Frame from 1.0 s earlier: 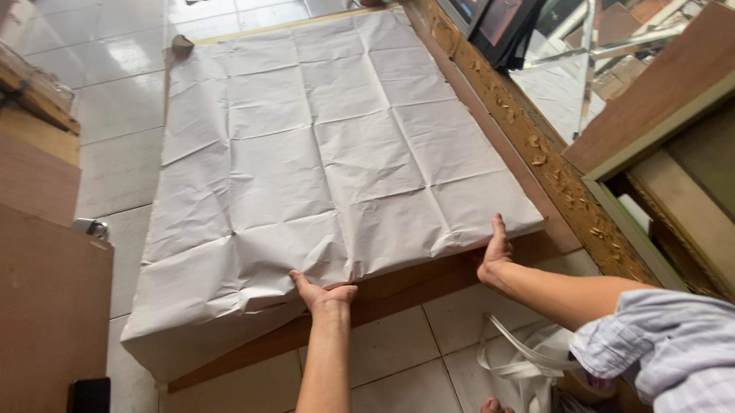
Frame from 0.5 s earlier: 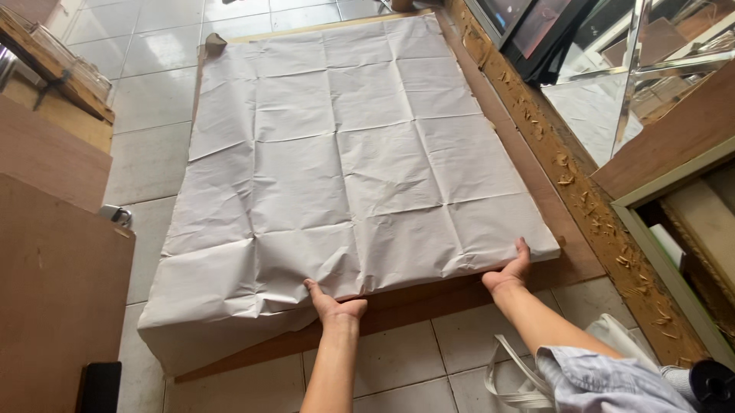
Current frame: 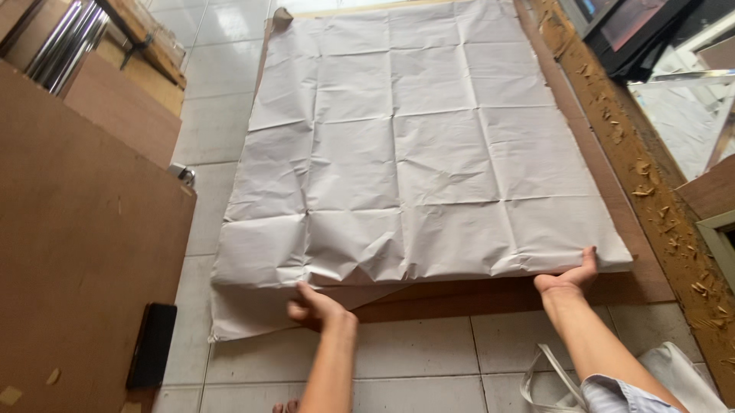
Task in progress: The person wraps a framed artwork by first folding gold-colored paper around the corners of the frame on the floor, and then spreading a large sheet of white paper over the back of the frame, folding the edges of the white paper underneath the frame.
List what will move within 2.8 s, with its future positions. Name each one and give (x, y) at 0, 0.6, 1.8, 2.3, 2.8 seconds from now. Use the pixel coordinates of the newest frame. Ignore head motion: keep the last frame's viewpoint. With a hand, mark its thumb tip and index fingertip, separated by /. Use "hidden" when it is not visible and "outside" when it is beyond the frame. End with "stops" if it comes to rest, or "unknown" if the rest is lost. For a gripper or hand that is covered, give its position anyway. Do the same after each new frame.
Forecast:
left hand: (299, 282)/(300, 301) (221, 259)/(231, 258) (472, 327)/(467, 284) (479, 296)/(494, 285) (477, 339)/(490, 315)
right hand: (596, 233)/(579, 240) (600, 228)/(585, 220) (601, 228)/(583, 223) (596, 236)/(578, 228) (579, 245)/(568, 246)

